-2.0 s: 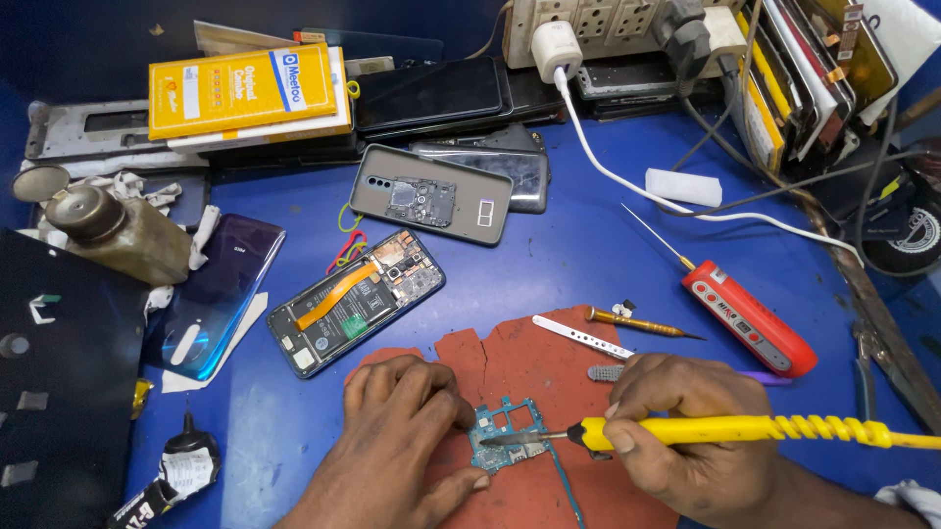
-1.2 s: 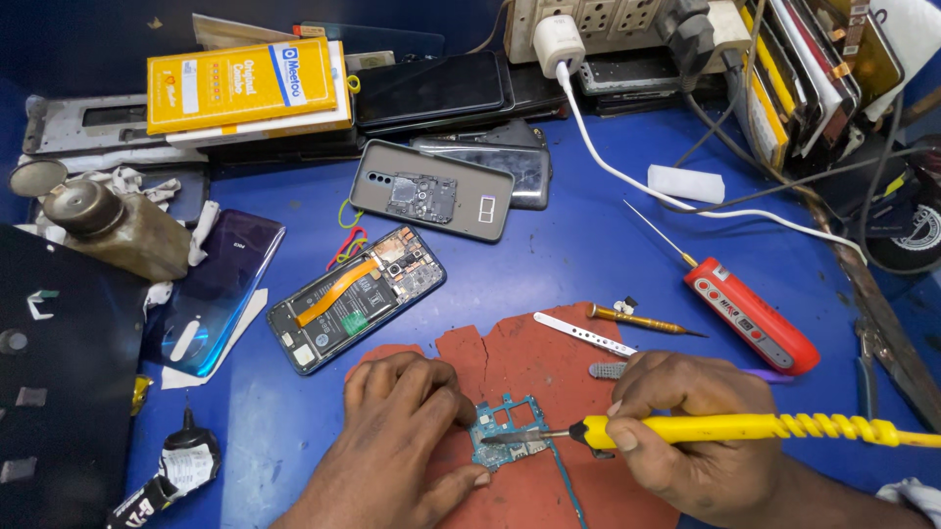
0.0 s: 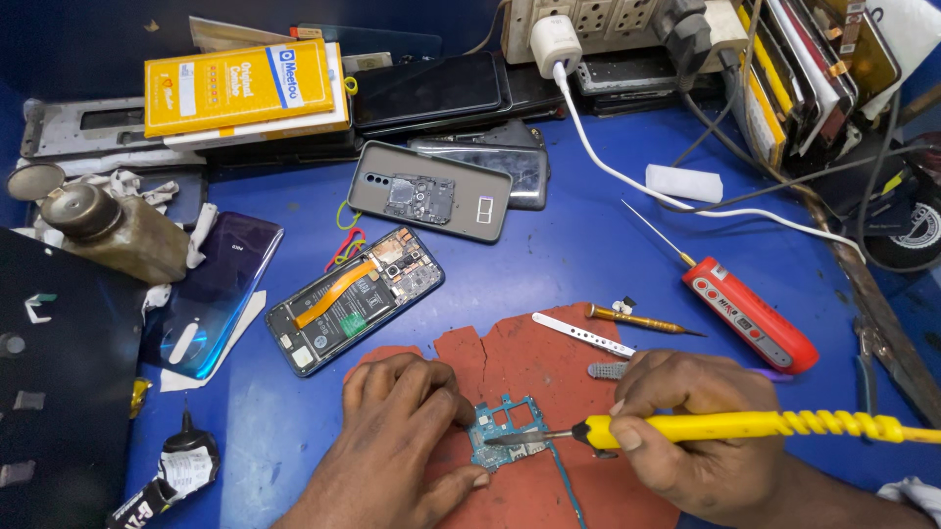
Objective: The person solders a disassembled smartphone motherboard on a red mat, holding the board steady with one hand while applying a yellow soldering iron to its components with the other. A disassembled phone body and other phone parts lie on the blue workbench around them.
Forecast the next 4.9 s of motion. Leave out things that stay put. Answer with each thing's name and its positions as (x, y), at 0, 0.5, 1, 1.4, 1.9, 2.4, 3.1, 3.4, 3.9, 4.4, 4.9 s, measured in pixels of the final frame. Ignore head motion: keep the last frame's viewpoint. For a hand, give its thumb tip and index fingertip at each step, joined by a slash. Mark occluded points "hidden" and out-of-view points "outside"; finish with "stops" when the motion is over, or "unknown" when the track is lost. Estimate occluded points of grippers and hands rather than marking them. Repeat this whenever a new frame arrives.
left hand: (479, 483)/(463, 423) (484, 484)/(470, 417) (476, 484)/(465, 419) (475, 483)/(465, 417) (476, 483)/(467, 420) (473, 485)/(473, 417) (471, 487)/(476, 418) (472, 488)/(480, 422) (470, 491)/(480, 426) (467, 489)/(480, 422) (462, 491)/(481, 422)
right hand: (621, 418)/(635, 422) (637, 408)/(646, 414) (640, 403)/(648, 409) (634, 404)/(644, 410) (632, 407)/(642, 413) (629, 410)/(640, 413) (626, 413)/(637, 416) (625, 411)/(636, 414) (624, 415)/(634, 419) stops

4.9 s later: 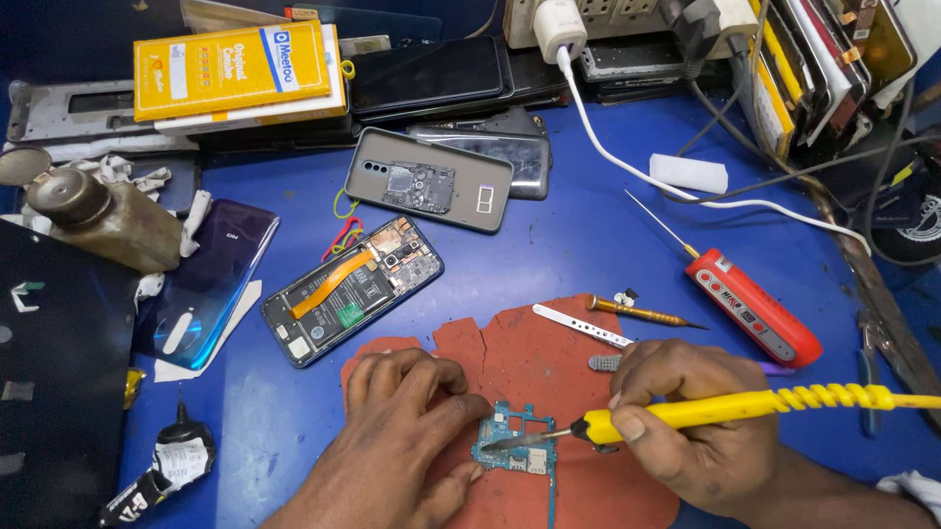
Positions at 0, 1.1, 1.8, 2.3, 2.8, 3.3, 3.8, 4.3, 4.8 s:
left hand: (461, 482)/(480, 414) (467, 478)/(476, 410) (473, 475)/(457, 415) stops

